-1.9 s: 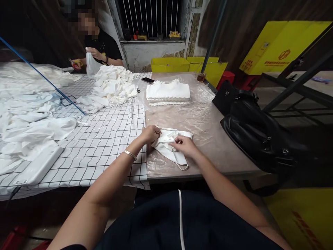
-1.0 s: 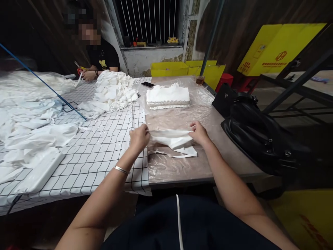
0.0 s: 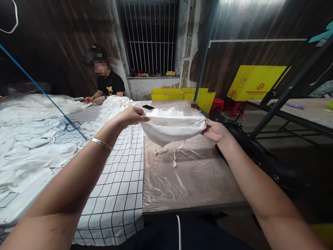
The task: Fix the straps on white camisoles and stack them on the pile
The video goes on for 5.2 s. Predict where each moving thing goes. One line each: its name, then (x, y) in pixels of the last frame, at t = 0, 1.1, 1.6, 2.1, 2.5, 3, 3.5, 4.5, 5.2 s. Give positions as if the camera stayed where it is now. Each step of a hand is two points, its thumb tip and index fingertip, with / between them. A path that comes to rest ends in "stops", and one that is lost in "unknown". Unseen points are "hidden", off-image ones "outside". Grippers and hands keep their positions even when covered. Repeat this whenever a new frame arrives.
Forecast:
white camisole: (173, 129) (174, 172) (178, 167) (173, 105) (175, 173) (174, 180) (170, 182) (165, 181) (165, 184)
left hand: (149, 121)/(144, 120) (140, 186)/(142, 183) (142, 171)/(144, 169) (142, 105)/(137, 103) (141, 190)/(144, 186) (144, 199)/(145, 198) (140, 153)/(142, 155) (155, 145)/(153, 147) (157, 163)/(156, 157)
right hand: (198, 120)/(199, 121) (209, 182)/(206, 175) (215, 165)/(216, 169) (211, 105)/(213, 109) (212, 178)/(216, 182) (204, 188)/(201, 184) (193, 197)/(187, 186) (155, 143)/(149, 148) (161, 163)/(161, 166)

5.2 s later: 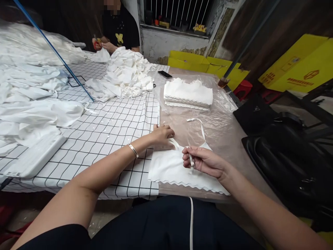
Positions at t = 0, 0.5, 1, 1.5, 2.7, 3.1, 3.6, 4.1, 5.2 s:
white camisole: (183, 170) (188, 169) (187, 169) (191, 170) (186, 171) (186, 172) (187, 171) (187, 166) (187, 171)
left hand: (174, 144)/(172, 137) (181, 142)/(182, 133) (183, 123)/(183, 124) (176, 149)/(174, 144) (176, 154)/(173, 156) (175, 154)/(173, 156) (173, 165)/(174, 160) (174, 191)/(180, 173) (207, 125)/(212, 127)
right hand: (186, 150)/(185, 153) (198, 129)/(195, 130) (188, 145)/(186, 146) (189, 143)/(192, 141) (177, 153)/(179, 149) (177, 153)/(178, 149) (175, 148)/(174, 144) (164, 123)/(165, 122) (187, 181)/(188, 166)

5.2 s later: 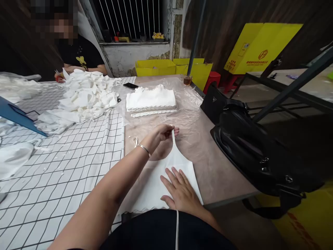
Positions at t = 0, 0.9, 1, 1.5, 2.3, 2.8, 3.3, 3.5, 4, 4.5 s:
white camisole: (159, 184) (164, 196) (163, 197) (165, 191) (166, 194) (164, 196) (163, 190) (159, 187) (159, 189) (141, 59)
left hand: (173, 128)/(177, 129) (188, 138)/(189, 136) (186, 140)/(188, 139) (169, 173)/(165, 169) (174, 174)/(172, 175) (174, 175)/(172, 173) (161, 178)/(155, 164) (122, 193)/(115, 189) (107, 187)/(100, 183) (108, 69)/(107, 61)
right hand: (162, 195)/(160, 177) (194, 147)/(186, 145) (189, 150)/(184, 149) (179, 156)/(182, 156) (176, 171)/(180, 172) (170, 166)/(172, 161) (169, 136)/(173, 136) (187, 163)/(197, 163) (198, 160)/(206, 158) (172, 65)/(178, 61)

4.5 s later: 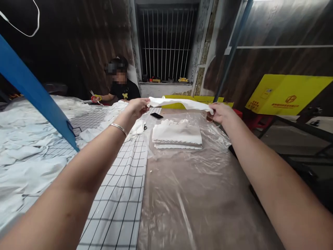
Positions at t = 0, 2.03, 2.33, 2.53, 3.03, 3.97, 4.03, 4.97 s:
white camisole: (180, 104) (177, 134) stops
white camisole: hidden (119, 128) (134, 135) (156, 179) (177, 216) outside outside (191, 144)
left hand: (150, 108)/(151, 103) (117, 113)/(116, 116) (136, 99)/(131, 101) (159, 145)/(158, 145) (157, 166)/(155, 161) (183, 202)/(185, 203) (185, 195)/(187, 194) unknown

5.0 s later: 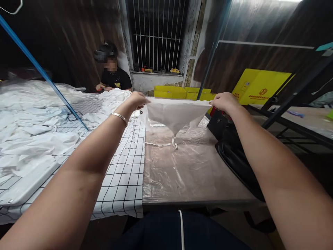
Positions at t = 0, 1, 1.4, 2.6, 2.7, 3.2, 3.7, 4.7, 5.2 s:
white camisole: (177, 115) (176, 153) (179, 123) (173, 174) (172, 174) (172, 176) (173, 178) (170, 177) (168, 176)
right hand: (210, 106)/(213, 106) (199, 157)/(197, 159) (214, 120)/(215, 121) (207, 179)/(213, 176) (208, 183)/(211, 176) (177, 178)/(174, 167) (169, 151)/(168, 149) (161, 163)/(158, 156) (164, 148)/(165, 152)

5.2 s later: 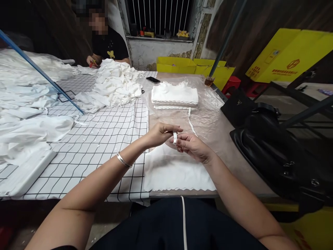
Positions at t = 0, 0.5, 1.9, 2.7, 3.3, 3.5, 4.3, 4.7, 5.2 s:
white camisole: (178, 171) (180, 171) (181, 174) (182, 170) (179, 174) (180, 171) (185, 170) (200, 173) (193, 174)
left hand: (172, 134)/(182, 131) (165, 160)/(162, 158) (167, 158)/(166, 162) (171, 189)/(176, 173) (183, 127)/(181, 131) (195, 123)/(188, 123) (200, 105)/(199, 104) (221, 132)/(221, 132) (202, 135)/(207, 132)
right hand: (175, 140)/(174, 144) (171, 143)/(174, 144) (167, 156)/(167, 156) (154, 128)/(154, 123) (185, 178)/(182, 163) (182, 179)/(180, 162) (180, 180)/(178, 164) (224, 138)/(212, 140) (211, 148)/(209, 149)

